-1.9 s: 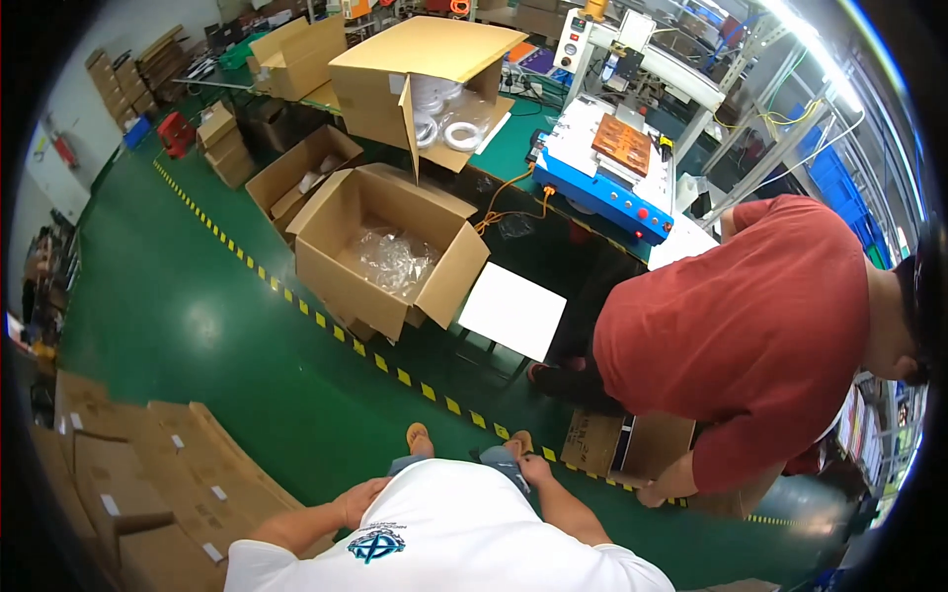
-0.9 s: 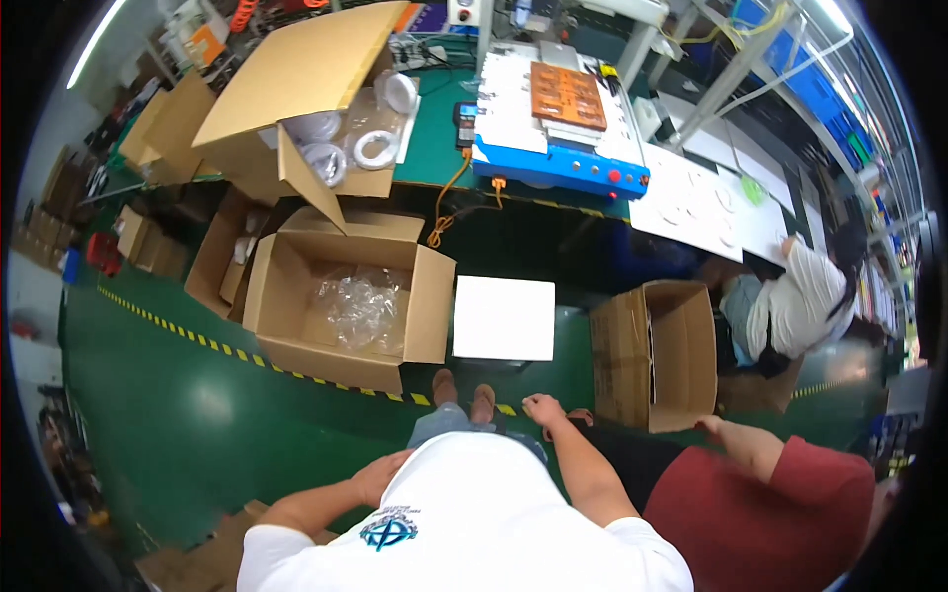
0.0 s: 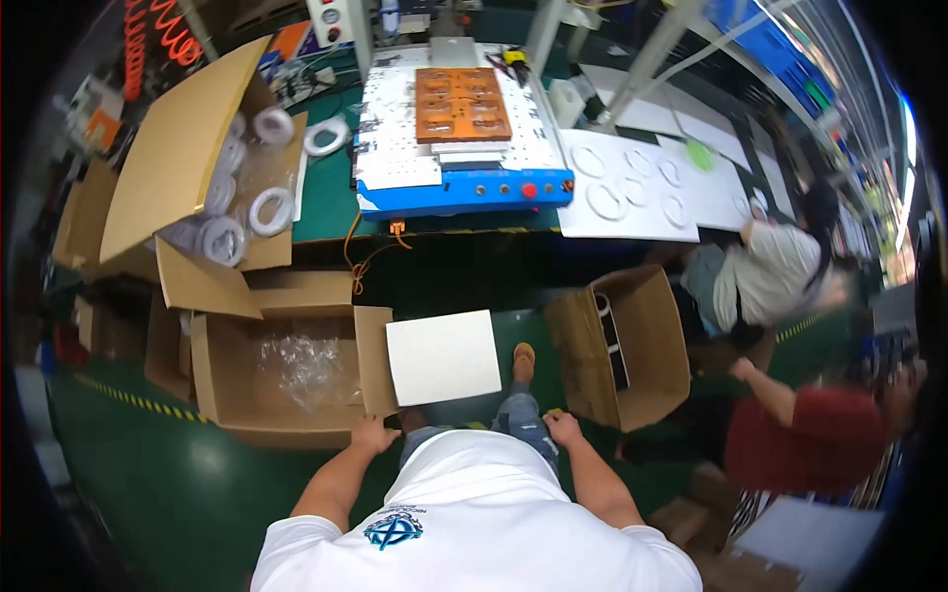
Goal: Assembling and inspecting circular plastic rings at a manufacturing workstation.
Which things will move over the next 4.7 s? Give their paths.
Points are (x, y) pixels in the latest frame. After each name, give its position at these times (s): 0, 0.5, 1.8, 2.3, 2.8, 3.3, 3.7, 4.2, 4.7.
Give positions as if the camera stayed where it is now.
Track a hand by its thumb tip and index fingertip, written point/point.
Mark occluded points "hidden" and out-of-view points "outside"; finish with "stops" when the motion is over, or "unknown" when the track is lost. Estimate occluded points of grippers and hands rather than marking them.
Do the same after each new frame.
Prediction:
white plastic ring: (324, 139) (324, 139) (311, 169) (312, 148) (390, 123) (431, 137) (376, 113) (397, 146) (432, 111)
white plastic ring: (324, 141) (324, 141) (311, 170) (313, 150) (391, 121) (432, 134) (377, 110) (401, 148) (441, 115)
clear plastic bag: (327, 138) (327, 138) (310, 168) (314, 146) (415, 77) (456, 133) (403, 97) (408, 142) (283, 308)
left hand: (399, 434)/(380, 418) (471, 388)/(446, 391) (321, 178)/(322, 196) (298, 165)/(302, 175) (330, 149)/(342, 145) (400, 153)/(409, 149) (351, 129)/(365, 126) (360, 163)/(376, 154) (293, 353)/(299, 356)
right hand: (545, 417)/(547, 418) (609, 372)/(612, 375) (578, 250)/(576, 250) (587, 199)/(584, 194) (457, 82)/(448, 63) (482, 141)/(487, 136) (457, 108)/(458, 112) (429, 148)/(419, 145) (451, 93)/(444, 95)

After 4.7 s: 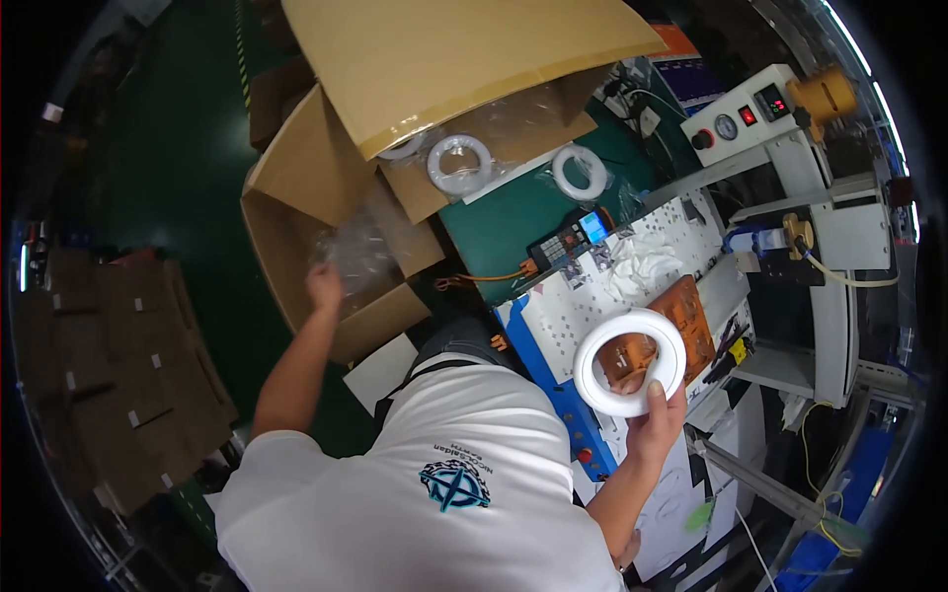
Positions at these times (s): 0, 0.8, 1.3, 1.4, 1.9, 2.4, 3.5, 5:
white plastic ring: (630, 363) (639, 375) (665, 408) (688, 420) (676, 361) (676, 308) (684, 320) (684, 320)
white plastic ring: (630, 364) (623, 368) (647, 375) (636, 342) (538, 311) (534, 313) (622, 385) (632, 364)
left hand: (331, 262)/(333, 266) (614, 386)/(632, 380) (606, 425)/(632, 393) (593, 386)/(621, 352) (534, 336)/(540, 315) (532, 340)/(536, 319) (610, 379)/(624, 349) (556, 344)/(564, 321)
right hand: (655, 382)/(655, 354) (657, 376)/(637, 360) (685, 438)/(675, 367) (717, 460)/(700, 370) (645, 373)/(701, 343) (646, 317)/(690, 288) (631, 400)/(632, 384) (592, 364)/(654, 352)

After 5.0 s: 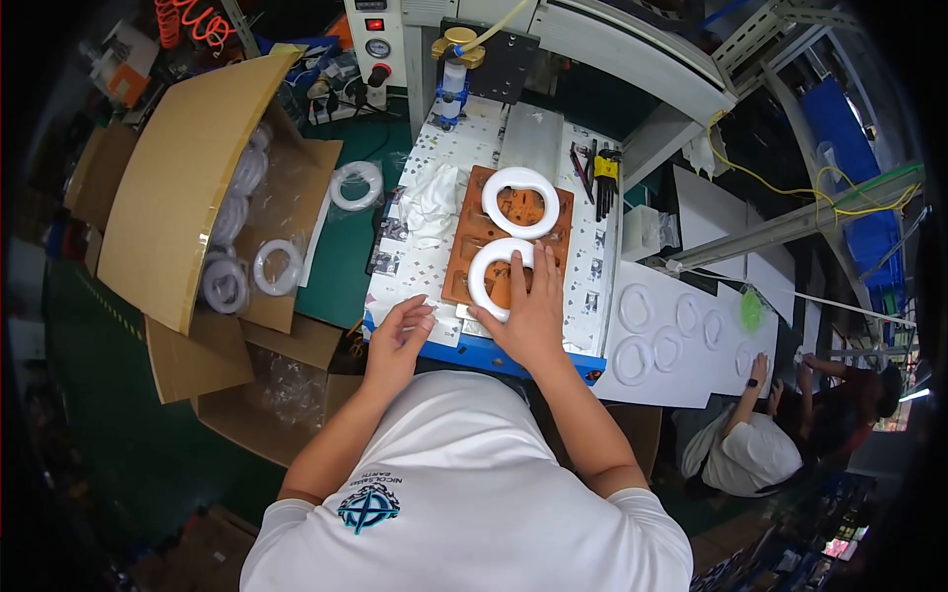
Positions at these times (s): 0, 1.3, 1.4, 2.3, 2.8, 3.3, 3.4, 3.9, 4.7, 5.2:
white wiping tissue: (425, 222) (425, 222) (425, 222) (425, 222) (425, 222) (425, 222) (425, 222) (425, 222) (440, 149) (435, 158)
left hand: (429, 323)/(425, 299) (424, 325)/(420, 303) (424, 324)/(420, 302) (422, 326)/(419, 305) (407, 329)/(402, 307) (395, 319)/(386, 297) (398, 315)/(389, 293) (405, 254)/(403, 228) (441, 143)/(434, 131) (434, 155)/(429, 151)
right hand: (478, 310)/(518, 253) (492, 326)/(526, 255) (492, 323)/(536, 252) (493, 324)/(536, 253) (510, 328)/(556, 275) (513, 370)/(574, 335) (507, 364)/(570, 329) (501, 369)/(561, 328) unknown

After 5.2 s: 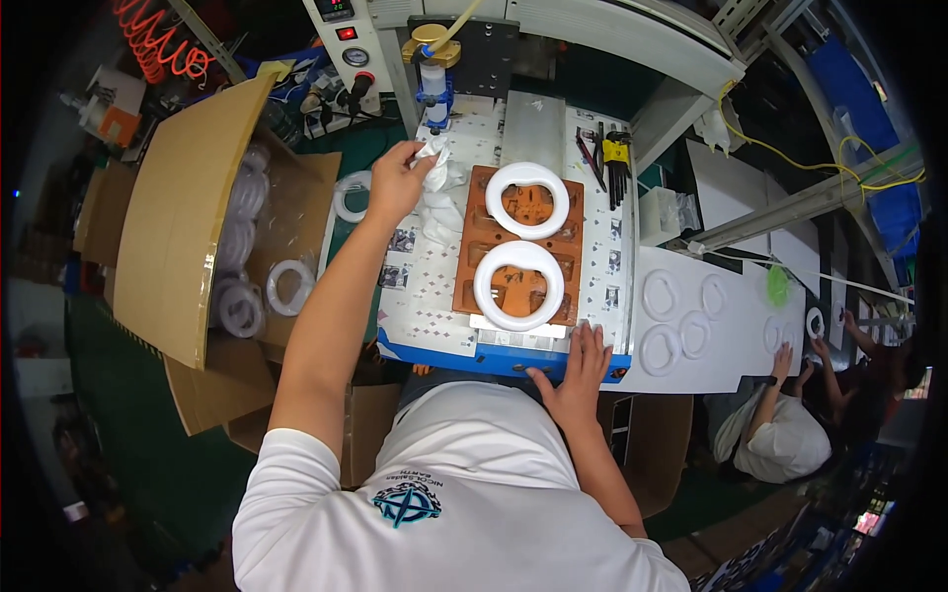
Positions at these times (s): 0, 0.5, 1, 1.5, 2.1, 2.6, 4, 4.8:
white plastic ring: (355, 195) (355, 195) (355, 195) (355, 195) (355, 195) (364, 198) (366, 371) (430, 364)
white plastic ring: (355, 197) (355, 197) (355, 197) (355, 197) (355, 197) (364, 199) (351, 374) (418, 365)
clear plastic bag: (355, 195) (355, 195) (355, 195) (355, 195) (355, 195) (366, 196) (296, 395) (313, 413)
white wiping tissue: (434, 163) (354, 168) (417, 271) (413, 284) (340, 267) stops
left hand: (433, 160)/(428, 155) (352, 171)/(348, 162) (416, 291)/(414, 265) (416, 296)/(402, 260) (326, 260)/(318, 252) (362, 232)/(363, 215) (218, 411)/(231, 392) (322, 422)/(311, 420)
right hand: (533, 372)/(577, 330) (542, 371)/(578, 336) (527, 371)/(582, 329) (526, 369)/(582, 323) (590, 351)/(614, 318) (597, 357)/(620, 330) (379, 358)/(363, 342) (435, 345)/(432, 331)

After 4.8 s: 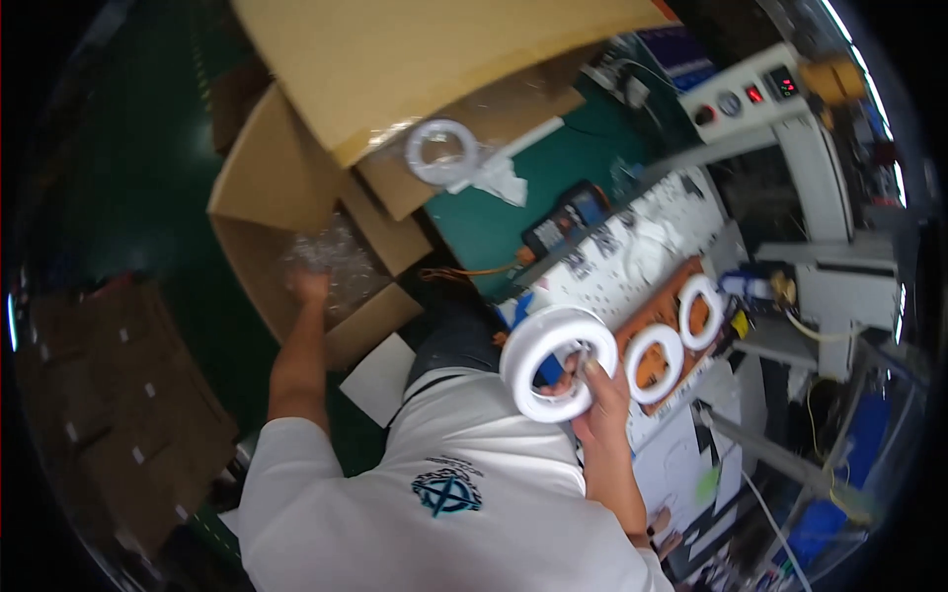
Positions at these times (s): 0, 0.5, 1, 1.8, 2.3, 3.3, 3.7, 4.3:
white plastic ring: (560, 366) (594, 370) (632, 389) (637, 379) (575, 275) (584, 282) stops
white plastic ring: (554, 360) (593, 365) (627, 388) (578, 289) (549, 259) (624, 443) (630, 447) (664, 469)
left hand: (319, 269)/(310, 258) (562, 341)/(586, 336) (597, 400)/(615, 368) (557, 325)/(565, 265) (520, 316)/(565, 290) (623, 425)/(623, 417) (619, 438)/(618, 424) (482, 368)/(470, 375)
right hand: (591, 362)/(584, 342) (610, 361)/(621, 335) (570, 422)/(674, 369) (602, 417)/(677, 349) (543, 315)/(593, 241) (618, 453)/(661, 434) (573, 466)/(663, 440) (646, 499)/(670, 450)

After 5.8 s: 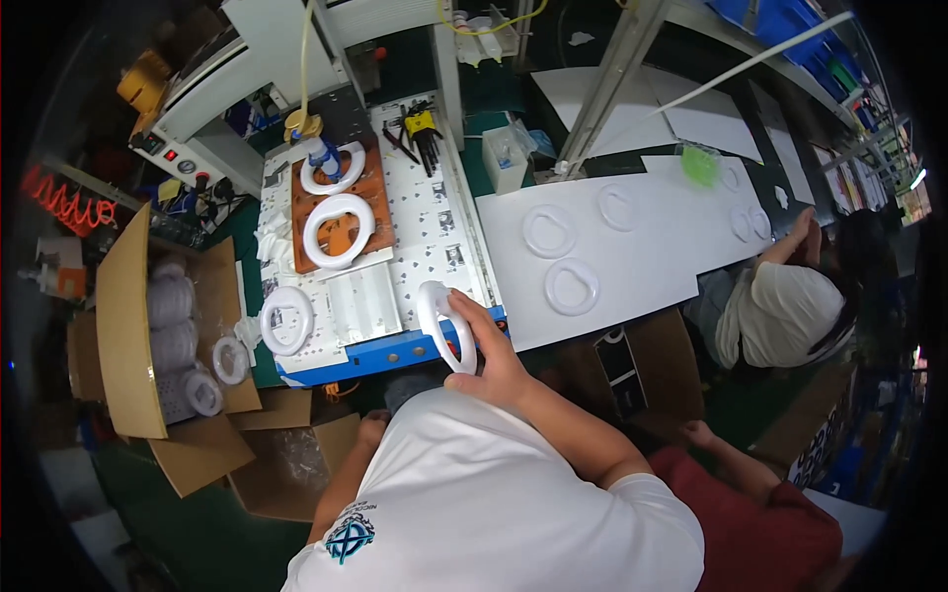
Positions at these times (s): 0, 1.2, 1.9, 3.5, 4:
white plastic ring: (446, 329) (436, 304) stops
right hand: (445, 383)/(454, 298) (427, 354)/(448, 272) (423, 360)/(444, 282) stops

